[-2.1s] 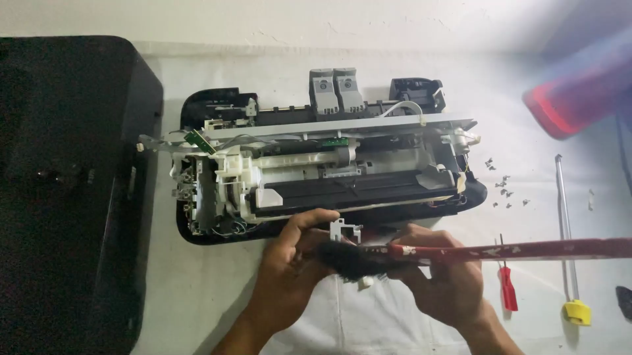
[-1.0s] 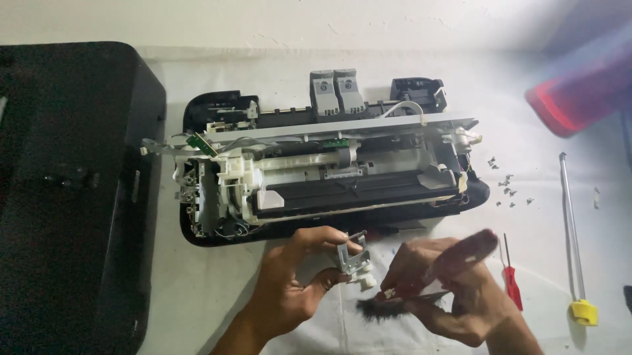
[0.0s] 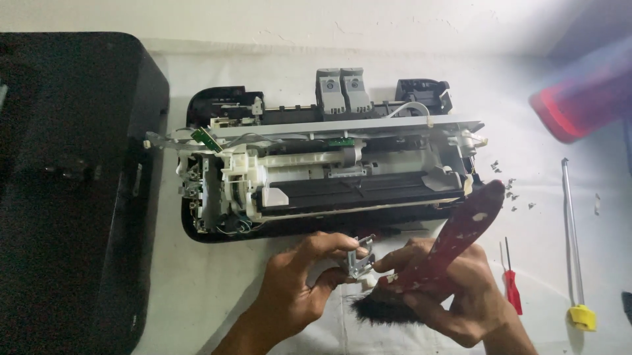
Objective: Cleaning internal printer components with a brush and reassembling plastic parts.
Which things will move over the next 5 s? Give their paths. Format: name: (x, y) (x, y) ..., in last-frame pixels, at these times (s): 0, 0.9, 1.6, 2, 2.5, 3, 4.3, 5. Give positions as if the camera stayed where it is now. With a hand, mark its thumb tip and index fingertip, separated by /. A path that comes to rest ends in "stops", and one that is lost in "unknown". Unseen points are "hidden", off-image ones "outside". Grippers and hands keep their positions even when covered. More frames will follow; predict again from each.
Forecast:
red-handled paintbrush: (428, 273) (486, 251) (462, 253) (449, 266) (443, 263) (468, 245) (478, 231) (475, 249)
small metal bracket: (360, 257) (359, 253) (360, 254) (359, 244) (353, 233) (355, 252) (352, 246) (341, 239)
left hand: (351, 276)/(352, 241) (349, 270)/(350, 227) (343, 265)/(354, 225) (342, 253)/(356, 224) (335, 250)/(346, 217) (339, 268)/(352, 227) (341, 263)/(343, 222) (347, 261)/(339, 217)
right hand: (407, 295)/(391, 290) (460, 255)/(483, 232) (427, 255)/(443, 237) (417, 278)/(414, 256) (409, 270)/(408, 252) (441, 246)/(447, 234) (448, 237)/(467, 220) (440, 257)/(452, 237)

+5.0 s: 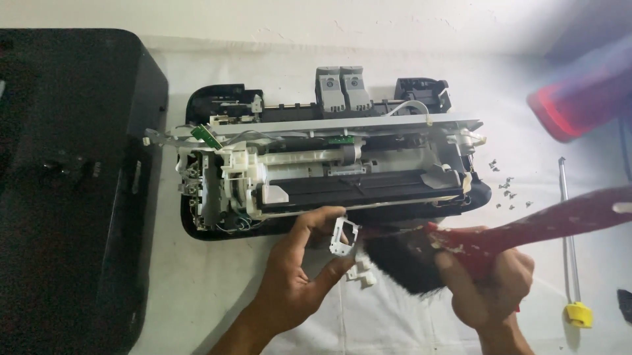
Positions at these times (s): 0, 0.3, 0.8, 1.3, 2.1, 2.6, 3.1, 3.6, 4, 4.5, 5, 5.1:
red-handled paintbrush: (476, 247) (447, 274) (465, 260) (432, 262) (442, 264) (464, 260) (456, 275) (480, 246) (450, 270) (458, 248) (451, 270) (450, 268)
small metal bracket: (344, 237) (351, 237) (350, 246) (351, 251) (362, 246) (350, 248) (355, 268) (349, 245) (357, 236) (346, 257) (353, 230) (350, 227)
left hand: (349, 258)/(341, 214) (350, 260)/(351, 213) (356, 271)/(351, 222) (356, 273)/(358, 229) (359, 277)/(361, 232) (355, 280)/(352, 224) (368, 285)/(366, 236) (353, 269)/(346, 223) (357, 276)/(349, 219) (352, 270)/(341, 217) (354, 268)/(348, 210) (351, 263)/(348, 213)
right hand: (441, 255)/(453, 235) (411, 279)/(411, 261) (434, 273)/(436, 257) (399, 280)/(400, 258) (413, 273)/(418, 255) (436, 270)/(442, 265) (432, 290)/(416, 266) (448, 245)/(466, 228) (421, 271)/(418, 254) (426, 251)/(433, 237) (415, 259)/(411, 251) (406, 260)/(409, 244)

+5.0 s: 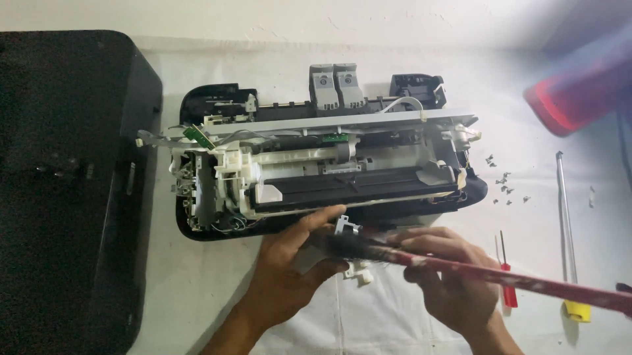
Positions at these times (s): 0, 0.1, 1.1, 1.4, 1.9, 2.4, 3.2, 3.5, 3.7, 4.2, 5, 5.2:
red-handled paintbrush: (444, 267) (443, 265) (438, 252) (445, 257) (442, 256) (433, 251) (436, 260) (435, 252) (500, 243) (445, 266) (444, 273) (454, 252)
small metal bracket: (347, 229) (343, 226) (332, 233) (334, 235) (336, 234) (326, 227) (342, 234) (318, 232) (327, 234) (309, 226) (317, 235) (310, 234)
left hand: (348, 266)/(341, 209) (345, 262)/(341, 212) (337, 258)/(328, 212) (335, 259)/(330, 210) (338, 262)/(335, 211) (332, 252)/(326, 210) (345, 271)/(341, 221) (328, 264)/(323, 199) (326, 256)/(327, 195) (317, 249)/(310, 196) (330, 266)/(322, 204) (324, 267)/(313, 196)
right hand: (408, 257)/(405, 249) (399, 258)/(402, 242) (411, 247)/(406, 238) (430, 252)/(418, 243) (416, 254)/(409, 247) (416, 247)/(410, 239) (407, 252)/(409, 246) (414, 253)/(418, 239) (474, 246)/(487, 235) (409, 270)/(416, 254) (411, 273)/(420, 255) (432, 266)/(454, 286)

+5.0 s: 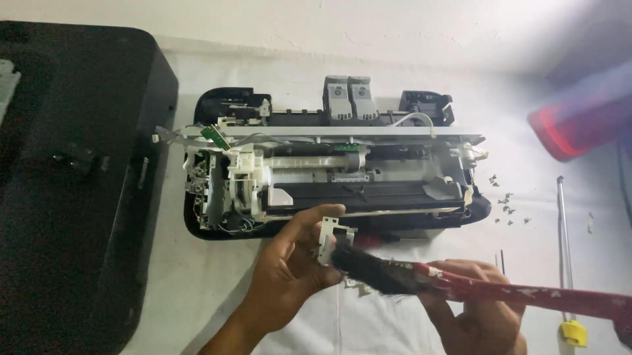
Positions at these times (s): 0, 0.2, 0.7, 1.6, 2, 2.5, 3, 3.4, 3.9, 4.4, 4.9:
red-handled paintbrush: (454, 286) (463, 266) (448, 273) (490, 248) (448, 291) (415, 268) (422, 231) (426, 222) (447, 218) (436, 282) (454, 284)
small metal bracket: (334, 240) (327, 238) (357, 277) (357, 255) (344, 253) (357, 267) (365, 248) (367, 259) (371, 273) (365, 242) (357, 242)
left hand: (346, 271)/(339, 211) (340, 271)/(331, 202) (370, 299)/(373, 243) (360, 283)/(349, 219) (341, 258)/(351, 228) (355, 278)/(371, 247) (363, 313)/(373, 240) (368, 307)/(374, 246) (384, 316)/(375, 240) (368, 296)/(354, 231) (365, 293)/(347, 227)
right hand: (421, 284)/(431, 266) (440, 278)/(461, 299) (424, 266)/(428, 251) (464, 253)/(493, 232) (408, 316)/(396, 301) (397, 298)/(380, 282) (418, 259)/(394, 245) (419, 247)/(400, 239) (446, 241)/(421, 225) (403, 280)/(409, 265) (429, 298)/(430, 270)

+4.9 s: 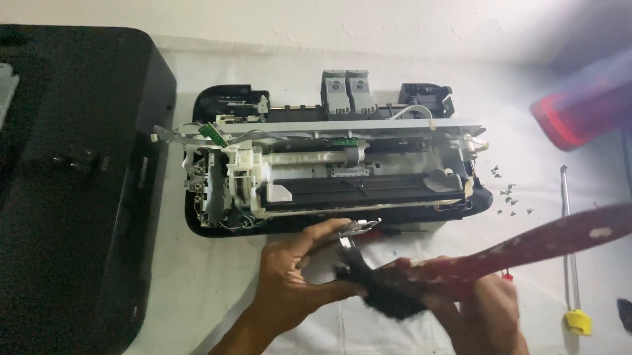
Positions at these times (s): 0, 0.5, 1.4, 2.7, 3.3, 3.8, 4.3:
red-handled paintbrush: (454, 275) (469, 244) (437, 286) (496, 267) (403, 300) (419, 274) (442, 286)
small metal bracket: (355, 235) (366, 247) (341, 246) (357, 239) (363, 226) (340, 243) (335, 228)
left hand: (364, 286)/(345, 220) (368, 290)/(350, 210) (347, 261)/(335, 215) (370, 281)/(336, 205) (373, 282)/(338, 205) (354, 269)/(331, 212) (339, 262)/(328, 212)
right hand: (430, 289)/(430, 262) (457, 271)/(449, 249) (400, 283)/(429, 293) (451, 264)/(490, 250) (394, 277)/(401, 264) (409, 268)/(404, 245) (422, 272)/(417, 276)

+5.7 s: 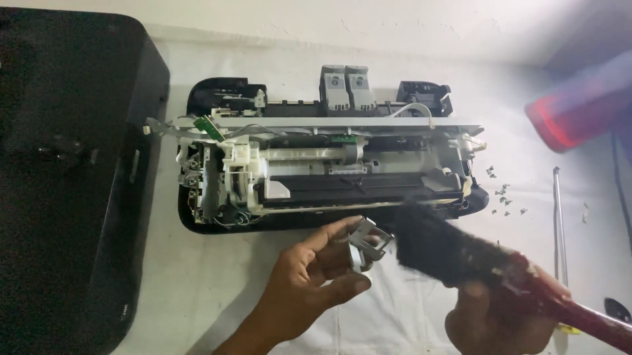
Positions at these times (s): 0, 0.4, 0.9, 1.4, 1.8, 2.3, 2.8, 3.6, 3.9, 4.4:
red-handled paintbrush: (518, 278) (500, 272) (475, 273) (465, 268) (460, 255) (489, 254) (464, 260) (489, 277) (437, 279) (444, 267)
small metal bracket: (367, 243) (364, 247) (354, 241) (341, 232) (345, 240) (348, 239) (345, 242) (351, 259) (345, 271) (343, 254)
left hand: (369, 282)/(363, 222) (372, 290)/(363, 225) (367, 287)/(352, 220) (357, 279)/(340, 210) (364, 283)/(346, 214) (359, 277)/(352, 221) (327, 239)/(342, 222) (338, 252)/(334, 228) (341, 253)/(336, 229) (333, 246)/(324, 218)
right hand: (477, 259)/(468, 276) (461, 273)/(487, 266) (460, 269)/(463, 250) (451, 262)/(455, 248) (441, 251)/(450, 243) (461, 254)/(490, 241) (444, 264)/(473, 247) (452, 264)/(466, 263) (414, 275)/(425, 263) (433, 265)/(430, 254)

